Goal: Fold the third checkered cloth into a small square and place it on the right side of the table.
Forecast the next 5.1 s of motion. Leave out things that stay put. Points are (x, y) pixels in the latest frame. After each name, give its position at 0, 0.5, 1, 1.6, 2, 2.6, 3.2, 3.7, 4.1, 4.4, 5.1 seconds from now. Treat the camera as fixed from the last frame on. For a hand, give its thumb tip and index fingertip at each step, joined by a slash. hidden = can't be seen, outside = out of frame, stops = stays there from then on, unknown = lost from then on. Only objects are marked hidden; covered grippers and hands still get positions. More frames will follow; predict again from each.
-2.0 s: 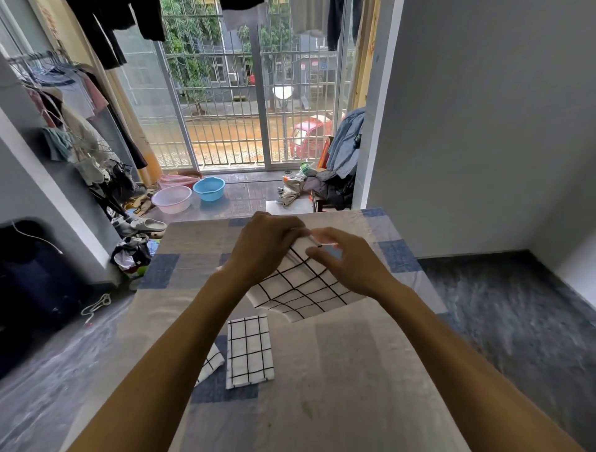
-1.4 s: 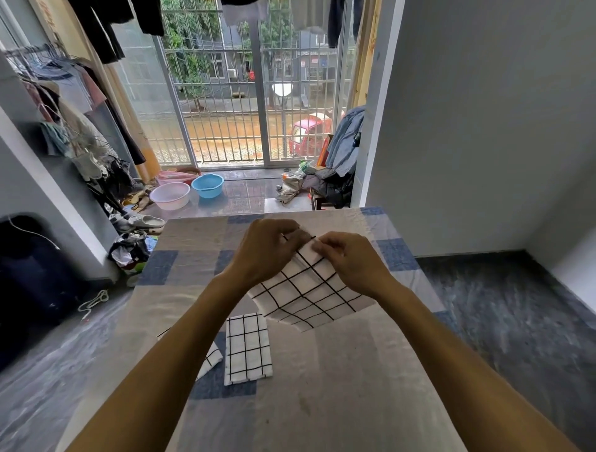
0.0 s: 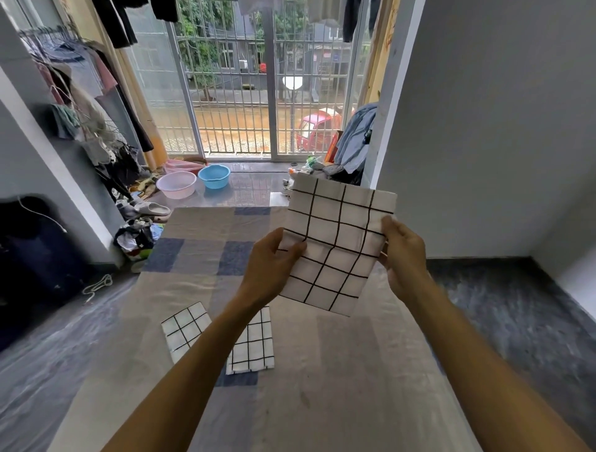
white checkered cloth: (332, 244) (312, 263) (307, 262) (307, 278) (313, 262) (318, 265) (316, 273) (312, 280) (316, 277) (326, 264) (299, 276)
left hand: (303, 240)/(303, 242) (284, 228)/(285, 233) (284, 232)/(282, 231) (306, 238)/(293, 224) (289, 246)/(289, 246) (290, 239)/(296, 230) (295, 242)/(300, 240) (302, 248)/(309, 241) (308, 247)/(311, 235) (293, 257)/(295, 255) (292, 248)/(293, 234)
right hand: (382, 216)/(375, 219) (347, 245)/(345, 234) (351, 243)/(347, 246) (315, 240)/(311, 243) (343, 232)/(335, 232) (330, 239)/(329, 240) (336, 235)/(341, 218) (316, 237)/(312, 239) (319, 235)/(313, 230) (350, 221)/(347, 212) (300, 254)/(297, 245)

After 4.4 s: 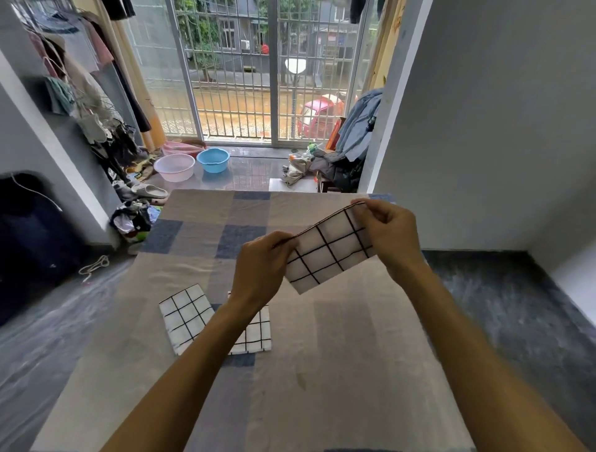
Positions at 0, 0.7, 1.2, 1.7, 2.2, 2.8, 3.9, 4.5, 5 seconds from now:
white checkered cloth: (329, 248) (301, 258) (312, 256) (319, 255) (321, 252) (320, 258) (310, 258) (318, 250) (322, 276)
left hand: (295, 240)/(297, 237) (295, 229)/(297, 216) (297, 222)/(301, 215) (305, 214)/(309, 204) (310, 214)/(309, 199) (303, 225)/(301, 222) (285, 246)/(287, 246) (254, 264)/(258, 264) (306, 255)/(310, 254)
right hand: (356, 205)/(353, 195) (304, 236)/(300, 227) (315, 223)/(312, 214) (309, 211)/(307, 204) (321, 206)/(318, 201) (326, 214)/(329, 187) (306, 208)/(305, 209) (338, 199)/(334, 201) (319, 231)/(316, 233)

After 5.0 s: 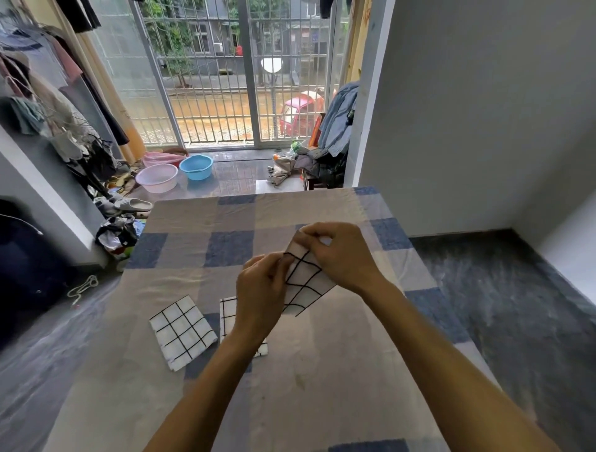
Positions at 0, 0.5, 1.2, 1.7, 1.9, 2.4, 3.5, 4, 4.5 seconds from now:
white checkered cloth: (305, 277) (301, 276) (274, 331) (264, 310) (285, 285) (318, 275) (319, 319) stops
white checkered cloth: (230, 319) (230, 319) (230, 319) (230, 319) (230, 319) (230, 319) (230, 319) (217, 283) (229, 286)
left hand: (288, 257)/(292, 255) (265, 295)/(269, 296) (259, 310)/(259, 300) (242, 284)/(241, 273) (264, 264)/(263, 264) (296, 279)/(292, 280) (254, 359)/(254, 347) (226, 361)/(224, 362) (229, 359)/(229, 361)
right hand: (298, 231)/(296, 234) (305, 228)/(303, 228) (262, 301)/(262, 297) (284, 291)/(291, 296) (303, 266)/(309, 271) (338, 277)/(336, 273) (322, 346)/(316, 337) (264, 364)/(265, 355) (262, 347)/(266, 350)

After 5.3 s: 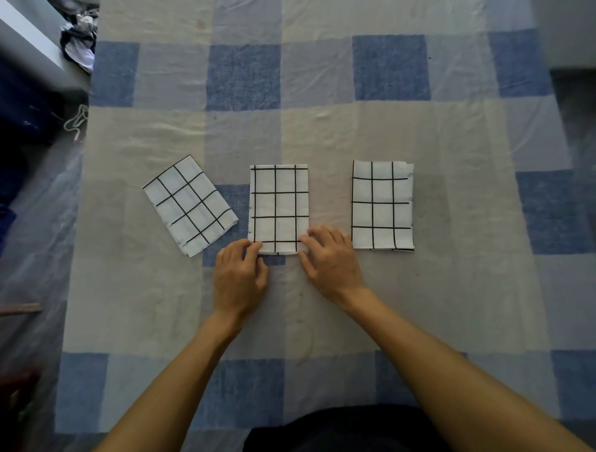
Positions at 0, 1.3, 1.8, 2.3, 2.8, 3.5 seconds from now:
white checkered cloth: (190, 205) (190, 205) (185, 198) (185, 195) (179, 207) (173, 217)
left hand: (258, 259)/(256, 244) (240, 242)/(236, 235) (193, 243)/(191, 242) (188, 242)/(182, 242) (173, 247)/(172, 244) (163, 257)/(163, 249)
right hand: (302, 251)/(304, 239) (269, 242)/(266, 230) (245, 236)/(240, 219) (215, 221)/(221, 222) (197, 246)/(201, 243) (185, 266)/(194, 252)

